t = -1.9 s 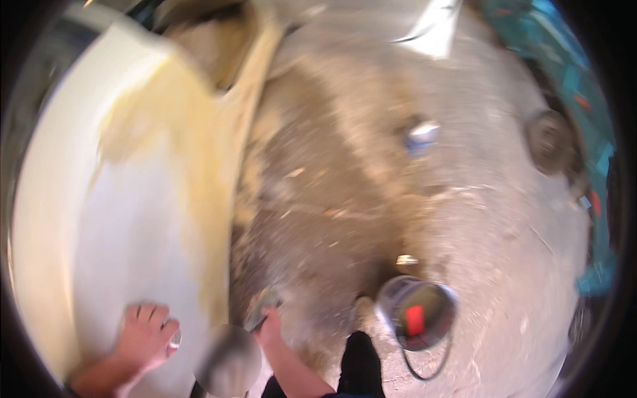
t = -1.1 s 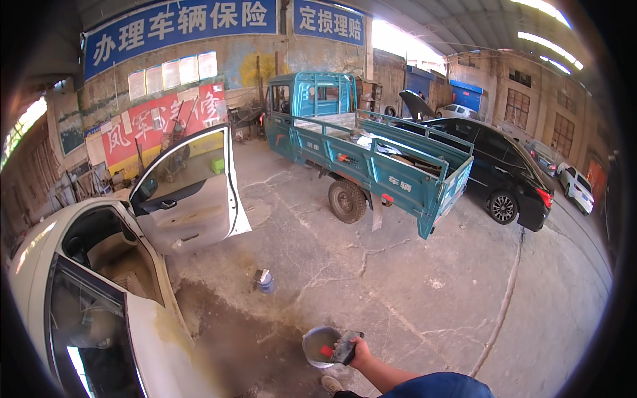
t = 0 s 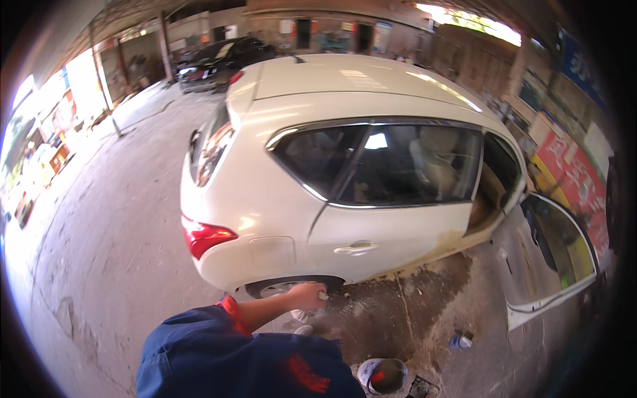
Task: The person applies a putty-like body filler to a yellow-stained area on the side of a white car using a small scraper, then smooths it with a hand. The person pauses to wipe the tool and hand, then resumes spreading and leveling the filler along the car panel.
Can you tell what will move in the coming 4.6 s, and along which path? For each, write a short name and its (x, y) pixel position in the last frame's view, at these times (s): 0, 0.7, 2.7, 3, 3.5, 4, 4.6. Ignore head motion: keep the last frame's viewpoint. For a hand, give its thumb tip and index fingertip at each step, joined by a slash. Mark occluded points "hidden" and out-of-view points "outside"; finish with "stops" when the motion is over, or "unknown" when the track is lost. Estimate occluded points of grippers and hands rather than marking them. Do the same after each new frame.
dark sanding block: (422, 388) (413, 364) (424, 370) (426, 370) (428, 369) (422, 367) (422, 361)
beige cloth rag: (306, 310) (278, 315) (384, 368) (386, 366) (391, 362) (393, 362) (386, 352)
left hand: (323, 305)/(323, 293) (293, 306)/(289, 293) (405, 370)/(408, 371) (407, 364)/(405, 367) (410, 362)/(414, 364) (403, 362)/(403, 361) (402, 352)/(396, 352)
right hand: (430, 391)/(427, 388) (395, 348)/(391, 342) (415, 370)/(434, 373) (416, 367)/(437, 371) (418, 367)/(438, 371) (413, 364)/(430, 369) (412, 357)/(431, 363)

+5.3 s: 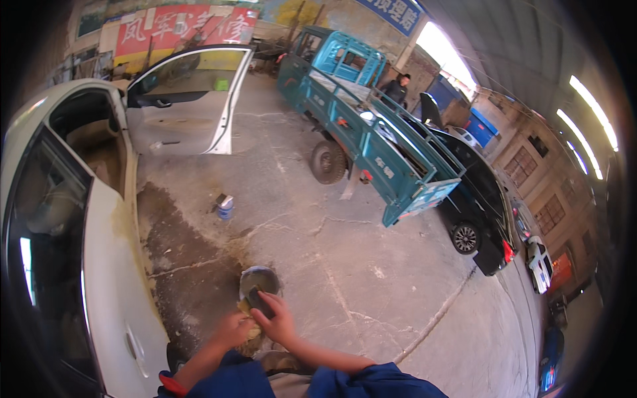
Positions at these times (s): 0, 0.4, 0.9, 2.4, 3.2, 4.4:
dark sanding block: (259, 302) (244, 301) (223, 308) (245, 330) (319, 342) (321, 334)
beige cloth rag: (249, 333) (236, 339) (221, 350) (268, 368) (326, 371) (103, 267)
left hand: (252, 320)/(252, 324) (237, 324)/(238, 325) (219, 326)/(224, 321) (259, 341)/(262, 347) (326, 355)/(319, 350) (112, 263)/(112, 256)
right hand: (253, 310)/(260, 293) (238, 314)/(244, 294) (214, 329)/(220, 303) (278, 355)/(270, 336) (339, 356)/(338, 343) (327, 335)/(330, 331)

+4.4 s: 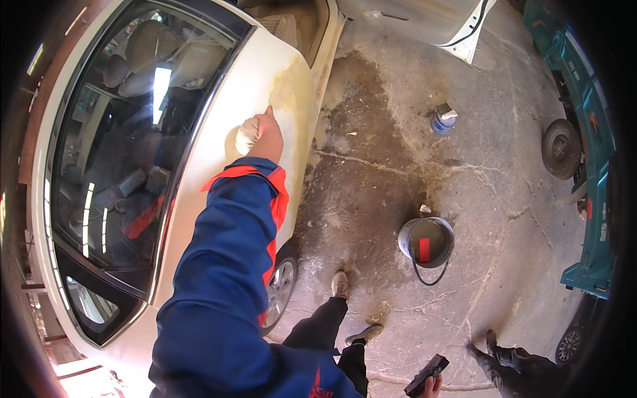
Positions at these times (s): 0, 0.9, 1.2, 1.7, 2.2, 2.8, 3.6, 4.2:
dark sanding block: (426, 376) (446, 339) (458, 319) (481, 304) (486, 309) (487, 319) (423, 237) (423, 237)
beige cloth rag: (247, 136) (256, 276) (255, 333) (277, 355) (302, 320) (316, 301) (289, 299) (314, 281)
left hand: (261, 136)/(265, 126) (281, 271)/(270, 267) (282, 320)/(273, 317) (293, 336)/(290, 330) (321, 292)/(322, 288) (322, 275)/(322, 265) (305, 279)/(296, 268) (331, 263)/(322, 261)
right hand: (429, 378)/(434, 372) (455, 353)/(458, 343) (474, 337)/(469, 330) (498, 318)/(490, 311) (502, 324)/(495, 314) (504, 330)/(495, 309) (480, 337)/(468, 327) (450, 351)/(446, 346)

